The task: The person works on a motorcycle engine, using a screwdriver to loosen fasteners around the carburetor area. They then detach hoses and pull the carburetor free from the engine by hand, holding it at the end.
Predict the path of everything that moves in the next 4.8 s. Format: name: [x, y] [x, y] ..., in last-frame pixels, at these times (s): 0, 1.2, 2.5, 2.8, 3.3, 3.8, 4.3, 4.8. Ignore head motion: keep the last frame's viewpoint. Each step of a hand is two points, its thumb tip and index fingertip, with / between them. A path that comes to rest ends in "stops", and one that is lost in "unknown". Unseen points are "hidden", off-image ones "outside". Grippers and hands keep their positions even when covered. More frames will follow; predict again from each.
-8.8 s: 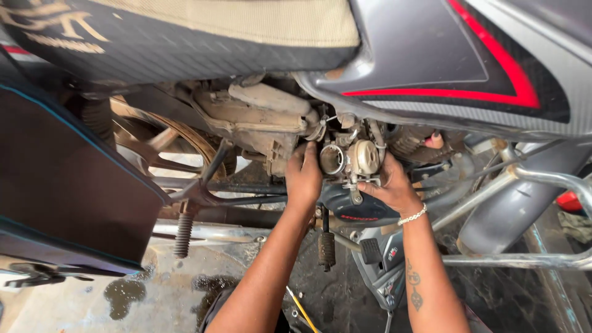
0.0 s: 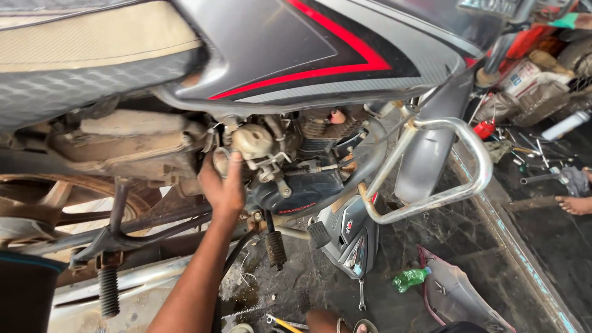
metal carburetor with round cap: [252, 146] [248, 151] [244, 138] [244, 137] [246, 142] [245, 148] [246, 152] [227, 162]
grey rubber hose with clip: [278, 136] [283, 137] [288, 136] [293, 131] [278, 129] stops
left hand: [239, 152]/[220, 144] [236, 159]/[210, 147] [265, 152]/[202, 142] [267, 144]/[209, 132] [268, 152]/[203, 141] [264, 158]/[213, 141] [264, 167]/[219, 139] [244, 178]/[211, 150]

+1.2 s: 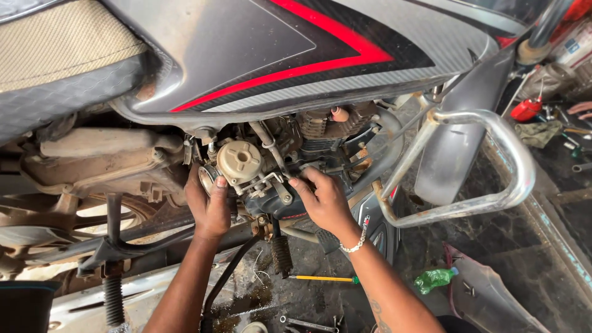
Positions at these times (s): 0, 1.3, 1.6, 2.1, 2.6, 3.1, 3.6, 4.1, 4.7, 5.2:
metal carburetor with round cap: [239, 164] [228, 154] [227, 152] [232, 158] [230, 165] [231, 170] [215, 179] [220, 160] [233, 162] [233, 156]
grey rubber hose with clip: [273, 150] [278, 149] [284, 144] [267, 141] stops
left hand: [222, 177]/[198, 161] [250, 171]/[182, 160] [254, 160]/[188, 149] [256, 169]/[183, 159] [251, 177]/[193, 159] [251, 188]/[201, 156] [233, 198]/[198, 165] [243, 186]/[221, 175] [254, 178]/[275, 168] [290, 165]/[275, 158]
right hand: [291, 179]/[303, 185] [295, 157]/[312, 168] [303, 144]/[321, 148] [280, 170]/[281, 117] [278, 180]/[290, 153] [277, 188]/[292, 159] [273, 199]/[299, 162] [266, 193]/[293, 165] [294, 185]/[302, 156] [308, 137]/[288, 132]

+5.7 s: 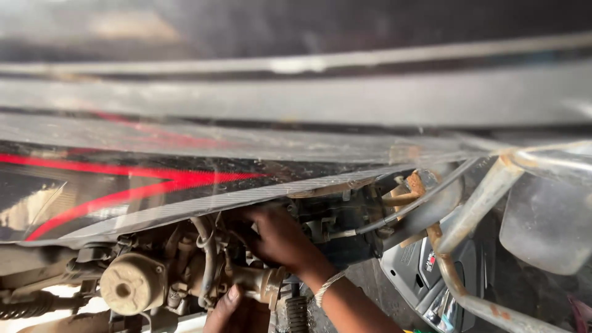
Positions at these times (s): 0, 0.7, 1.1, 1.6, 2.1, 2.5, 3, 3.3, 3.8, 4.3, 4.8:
metal carburetor with round cap: [141, 282] [144, 274] [144, 284] [164, 277] [157, 293] [160, 280] [161, 278] [160, 280] [161, 280] [157, 283] [144, 284]
right hand: [238, 237]/[223, 220] [241, 227]/[238, 219] [235, 266]/[227, 241] [221, 289]/[230, 242] [233, 318]/[226, 247] [233, 287]/[236, 242] [246, 274]/[235, 236] [244, 278]/[238, 239] [240, 279]/[235, 236] [246, 275]/[238, 248] [253, 302]/[250, 256]

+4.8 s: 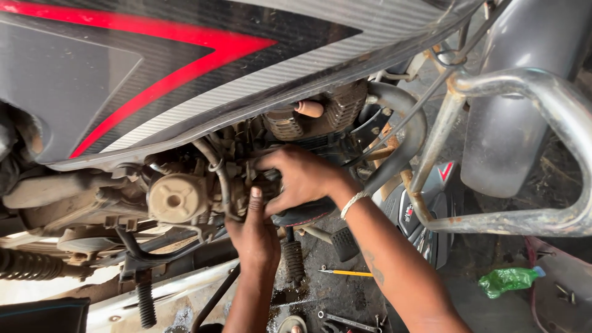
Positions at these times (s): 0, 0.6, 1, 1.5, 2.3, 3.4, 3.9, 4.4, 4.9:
metal carburetor with round cap: [180, 198] [190, 198] [196, 205] [201, 205] [208, 198] [225, 197] [221, 205] [216, 203] [211, 203]
left hand: [257, 192]/[245, 180] [188, 241]/[181, 249] [225, 253]/[146, 178] [200, 223]/[149, 187] [229, 237]/[177, 176] [221, 247]/[155, 229] [154, 236]/[153, 211] [146, 238]/[144, 218] [134, 242]/[134, 220]
right hand: [269, 209]/[264, 179] [242, 219]/[256, 175] [248, 217]/[249, 179] [254, 207]/[254, 160] [247, 187]/[253, 150] [246, 149]/[237, 137] [256, 142]/[236, 138] [247, 164]/[233, 144] [246, 165]/[238, 153]

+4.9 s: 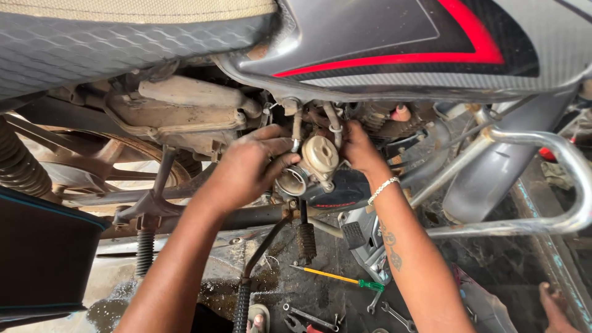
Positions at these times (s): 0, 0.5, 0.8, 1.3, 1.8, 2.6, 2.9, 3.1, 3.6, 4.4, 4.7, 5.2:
left hand: [298, 164]/[292, 147] [299, 165]/[286, 146] [299, 168]/[289, 150] [297, 164]/[295, 149] [305, 162]/[300, 149] [312, 161]/[299, 148] [312, 161]/[304, 146] [311, 164]/[301, 148] [311, 163]/[305, 151] [314, 162]/[303, 146] [312, 161]/[306, 151] [309, 160]/[306, 149]

